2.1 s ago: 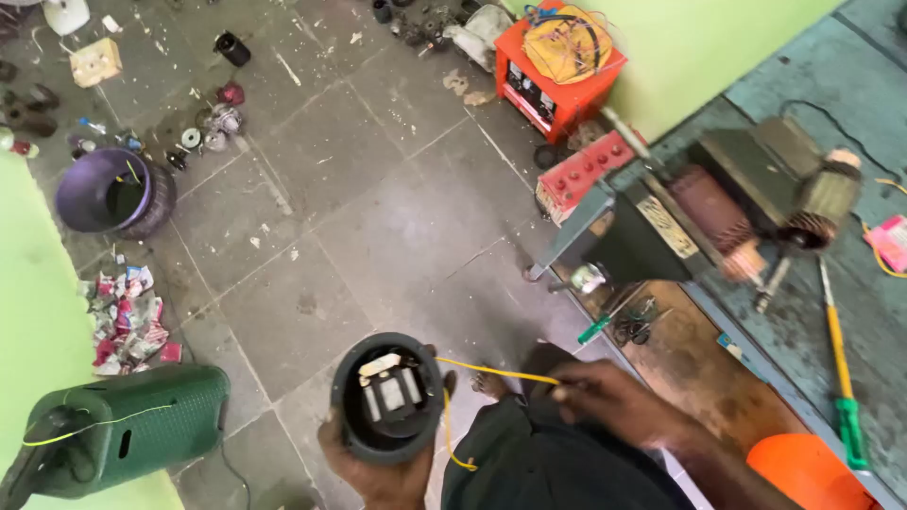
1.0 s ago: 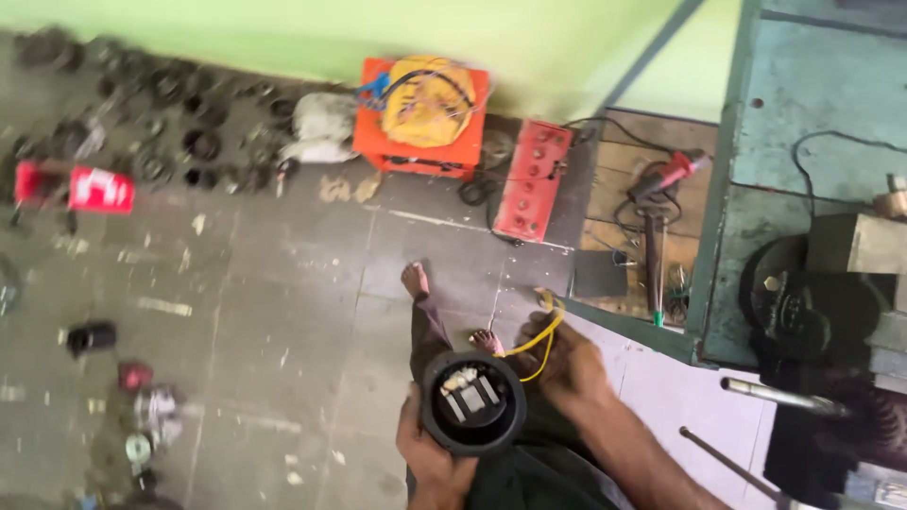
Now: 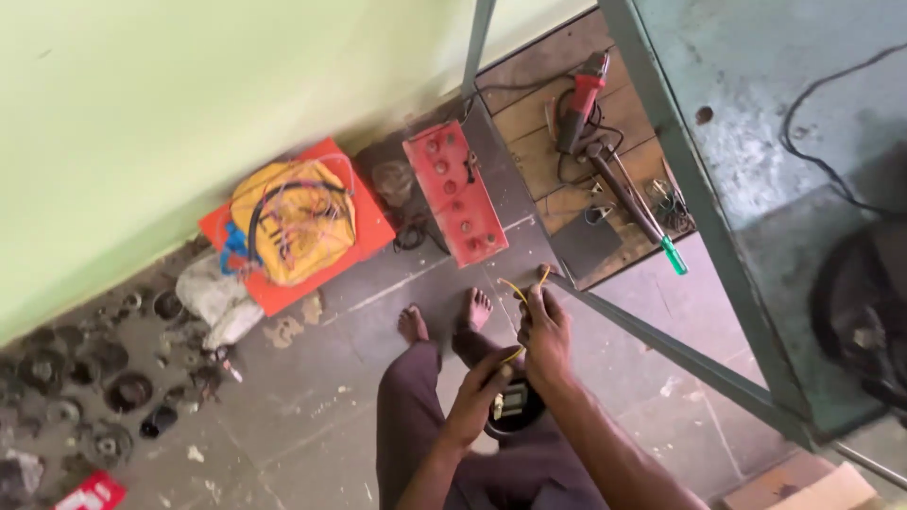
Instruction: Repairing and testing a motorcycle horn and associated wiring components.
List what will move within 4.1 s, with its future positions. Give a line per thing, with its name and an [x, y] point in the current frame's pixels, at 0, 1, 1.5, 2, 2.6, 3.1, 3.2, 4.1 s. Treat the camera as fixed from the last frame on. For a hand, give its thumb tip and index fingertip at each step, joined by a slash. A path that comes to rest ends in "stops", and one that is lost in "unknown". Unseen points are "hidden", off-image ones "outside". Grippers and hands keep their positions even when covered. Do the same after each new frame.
round black horn with yellow wires: [512, 401] [456, 215] [462, 212] [452, 217] [438, 231] stops
left hand: [509, 372]/[517, 353] [460, 198]/[456, 214] [459, 190]/[459, 189] [465, 182]/[464, 181] [418, 169]/[418, 165] stops
right hand: [535, 290]/[525, 303] [501, 193]/[499, 190] [480, 198]/[477, 193] [470, 198]/[465, 199] [506, 245]/[504, 240] [498, 274]/[497, 274] [497, 269]/[500, 271] [490, 265]/[488, 261]

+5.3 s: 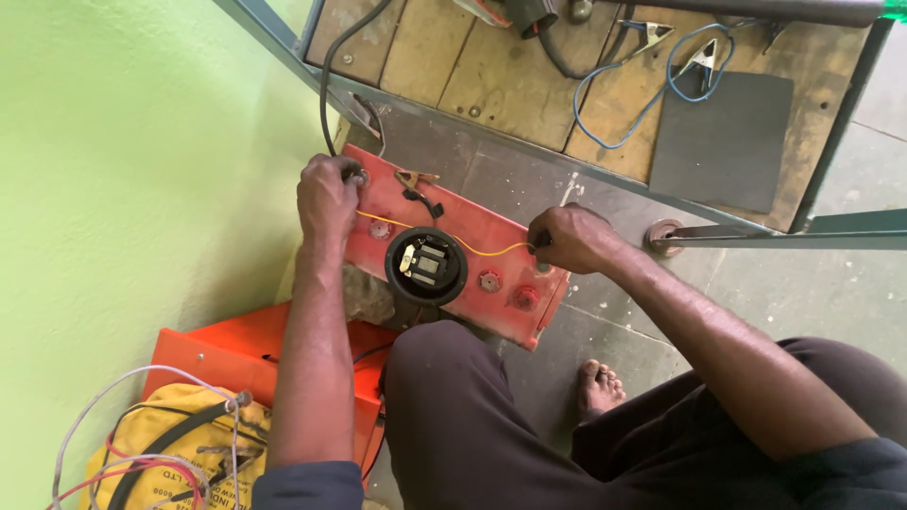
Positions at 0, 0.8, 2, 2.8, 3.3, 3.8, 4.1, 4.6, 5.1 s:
round black horn with yellow wires: [425, 265] [425, 265] [427, 283] [431, 266] stops
left hand: [359, 175]/[357, 168] [355, 173]/[352, 165] [458, 310]/[397, 248] [465, 299]/[412, 226] [468, 296]/[407, 222] [408, 240]/[411, 225] [408, 238]/[410, 222] [409, 240]/[405, 221] [415, 246]/[401, 229]
right hand: [541, 260]/[536, 248] [543, 241]/[528, 233] [561, 253]/[553, 252] [527, 270]/[521, 259] [524, 265]/[518, 255] [525, 256]/[520, 251] [525, 271]/[524, 252] [528, 264]/[519, 252] [526, 258]/[521, 255]

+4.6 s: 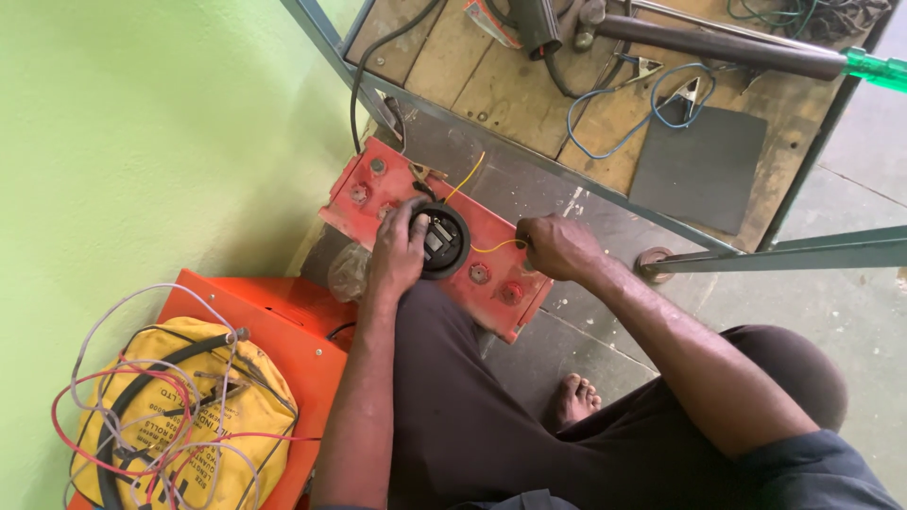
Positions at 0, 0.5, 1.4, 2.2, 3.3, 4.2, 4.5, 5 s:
round black horn with yellow wires: [437, 239] [437, 243] [439, 247] [440, 244] [423, 208] stops
left hand: [423, 213]/[421, 197] [427, 221]/[418, 203] [424, 210]/[411, 212] [409, 201]/[410, 208] unknown
right hand: [531, 253]/[524, 242] [529, 247]/[526, 244] [535, 242]/[531, 240] [539, 242]/[535, 239] [542, 243]/[539, 233] [542, 239]/[541, 233] [546, 237]/[543, 231] [561, 224]/[540, 213]

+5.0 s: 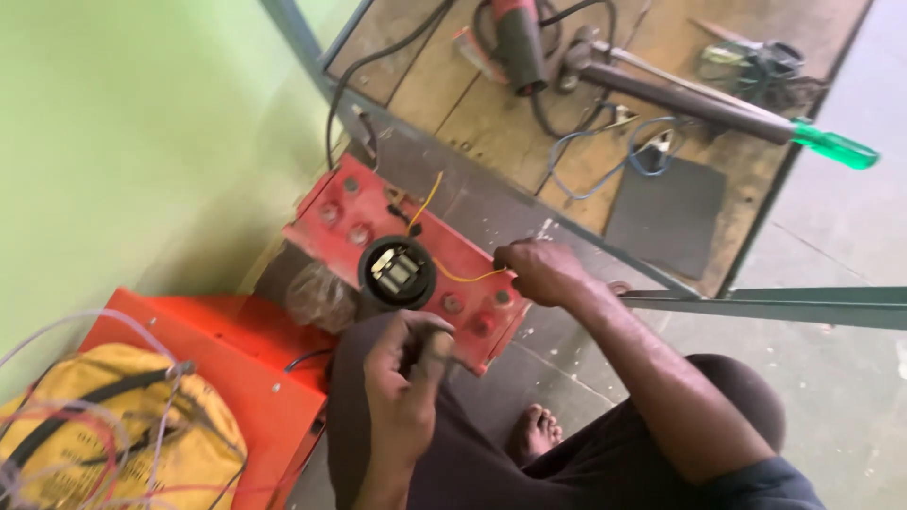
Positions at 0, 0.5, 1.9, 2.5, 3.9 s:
green test wire with metal clip: [747, 65] [703, 9] [391, 261] [415, 274] [372, 247]
left hand: [449, 341]/[446, 338] [450, 306]/[439, 308] [423, 268]/[417, 260] [426, 264]/[422, 258] [191, 378]/[211, 364]
right hand: [519, 278]/[499, 265] [713, 4]/outside [450, 279]/[437, 235] [454, 275]/[448, 237] [579, 131]/[592, 127]

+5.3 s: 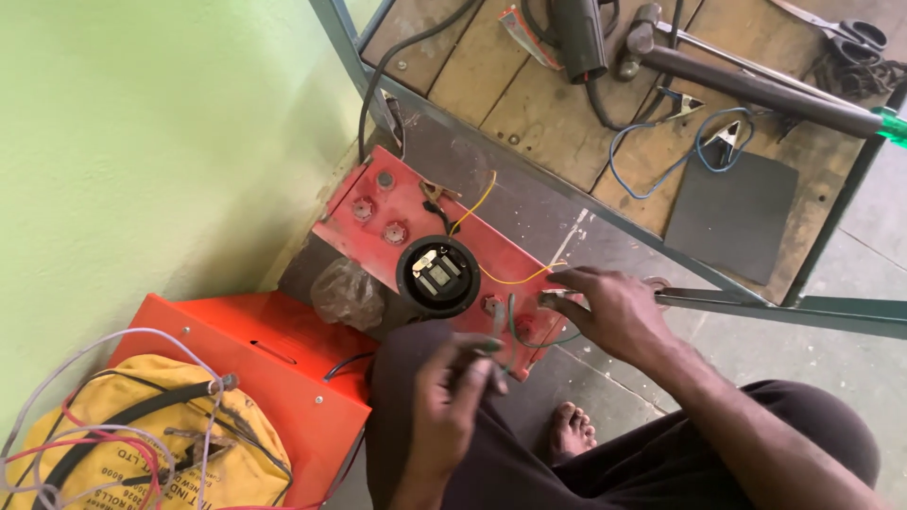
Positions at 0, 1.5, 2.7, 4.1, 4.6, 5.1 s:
green test wire with metal clip: [531, 326] [570, 305] [546, 297] [499, 312] [486, 311] [483, 307]
left hand: [484, 362]/[494, 347] [465, 228]/[452, 223] [362, 179]/[359, 176] [398, 166]/[398, 162] [401, 161]/[400, 153] [377, 163]/[377, 157]
right hand: [549, 309]/[552, 291] [559, 222]/[545, 225] [519, 218]/[512, 206] [437, 242]/[437, 232] [443, 226]/[446, 224] [442, 215]/[445, 211]

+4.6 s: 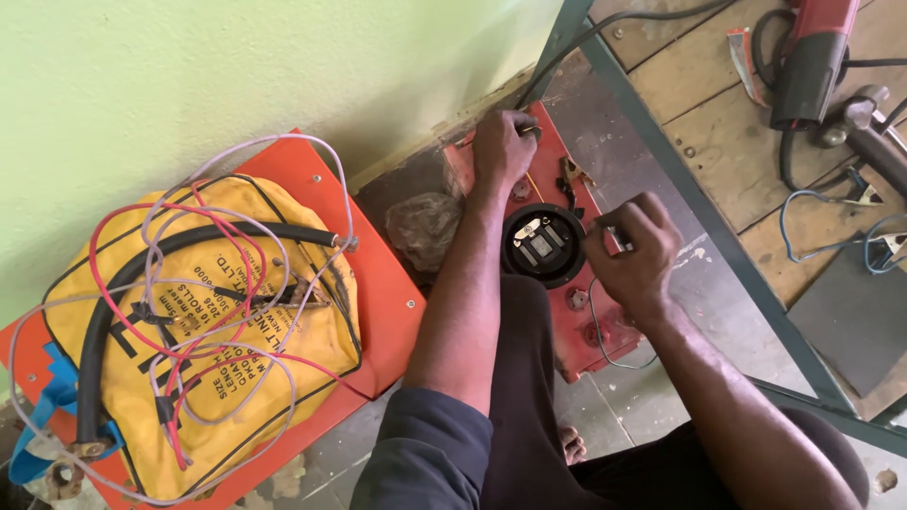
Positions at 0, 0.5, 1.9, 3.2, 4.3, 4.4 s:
green test wire with metal clip: [601, 323] [610, 320] [601, 333] [659, 309] stops
left hand: [535, 131]/[537, 123] [515, 121]/[517, 116] [522, 126]/[524, 123] stops
right hand: [592, 224]/[600, 225] [608, 216]/[617, 215] [592, 254]/[605, 250] [556, 278]/[565, 275] [569, 282]/[578, 281] [567, 280]/[577, 279]

